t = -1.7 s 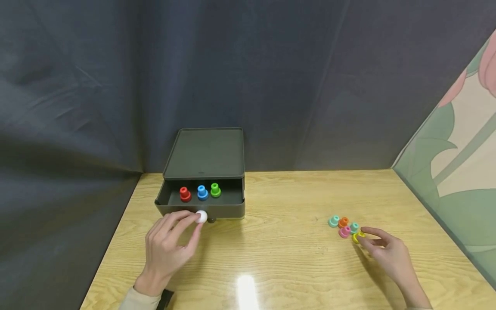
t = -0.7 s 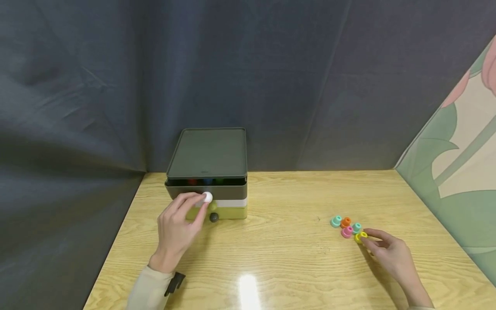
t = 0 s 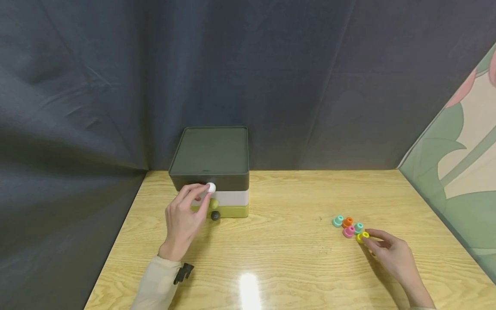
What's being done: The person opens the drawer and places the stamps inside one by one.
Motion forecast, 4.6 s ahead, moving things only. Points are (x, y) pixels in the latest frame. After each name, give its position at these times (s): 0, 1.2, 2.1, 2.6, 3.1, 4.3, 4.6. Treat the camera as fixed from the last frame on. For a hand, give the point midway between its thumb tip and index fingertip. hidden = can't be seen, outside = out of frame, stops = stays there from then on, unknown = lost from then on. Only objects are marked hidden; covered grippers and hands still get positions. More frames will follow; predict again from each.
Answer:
white drawer with yellow-green knob: (217, 198) (213, 200) (211, 206) (211, 208) (210, 212) stops
yellow stamp: (362, 237) (362, 236) (361, 230) (353, 227) (338, 218) (272, 202) (250, 201)
left hand: (215, 191) (219, 211) (216, 223) (215, 228) (216, 236) (181, 211) (180, 211)
right hand: (370, 235) (371, 235) (369, 230) (360, 226) (344, 217) (280, 201) (257, 200)

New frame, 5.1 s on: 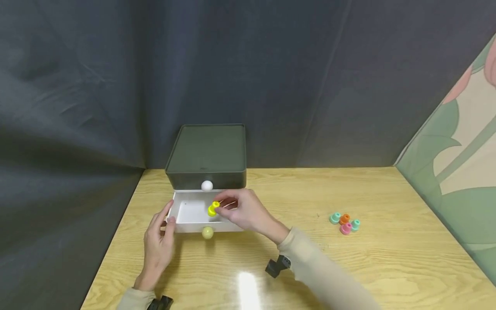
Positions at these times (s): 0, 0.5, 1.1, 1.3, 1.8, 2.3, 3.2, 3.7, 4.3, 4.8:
yellow stamp: (213, 208) (200, 214) stops
right hand: (220, 207) (205, 212) (201, 215) (201, 215) (203, 214) (215, 204) (265, 199) (286, 203) (315, 200) (343, 209)

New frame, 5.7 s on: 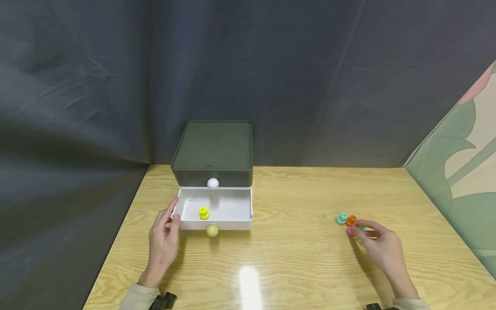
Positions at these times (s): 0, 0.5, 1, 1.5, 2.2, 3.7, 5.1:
pink stamp: (351, 232) (351, 232) (351, 232) (352, 233) (352, 231) (338, 219) (304, 214)
right hand: (359, 225) (359, 227) (358, 230) (359, 231) (358, 230) (345, 217) (311, 212)

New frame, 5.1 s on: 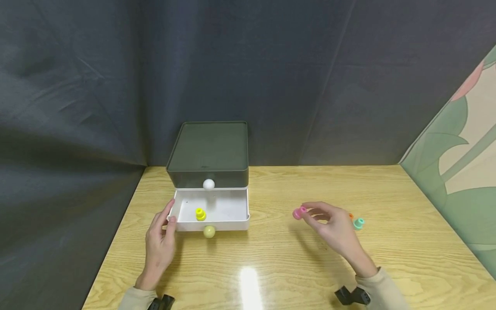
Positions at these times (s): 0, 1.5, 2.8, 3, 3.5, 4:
pink stamp: (299, 213) (246, 206) (213, 209) (212, 212) stops
right hand: (307, 211) (253, 206) (218, 210) stops

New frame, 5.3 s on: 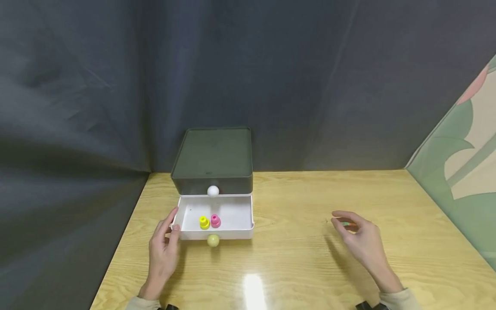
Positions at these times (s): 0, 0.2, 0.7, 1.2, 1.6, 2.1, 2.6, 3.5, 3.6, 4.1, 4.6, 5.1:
teal stamp: hidden hidden (365, 230) (365, 228) (363, 229) (365, 227) (365, 225) (345, 216) (343, 216) (330, 215) (312, 214) (298, 211)
right hand: (338, 218) (362, 221) (373, 228) (373, 227) (372, 227) (374, 226) (373, 223) (353, 214) (351, 214) (338, 213) (321, 212) (305, 210)

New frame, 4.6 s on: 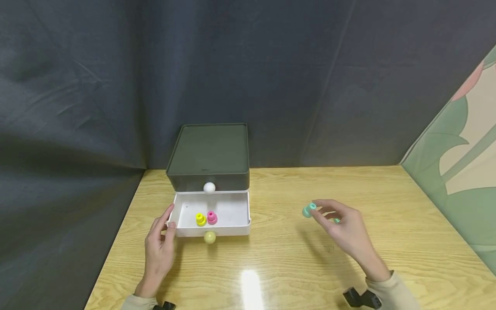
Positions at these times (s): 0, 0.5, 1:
teal stamp: (308, 210) (295, 208) (276, 207)
right hand: (318, 208) (301, 207) (285, 206)

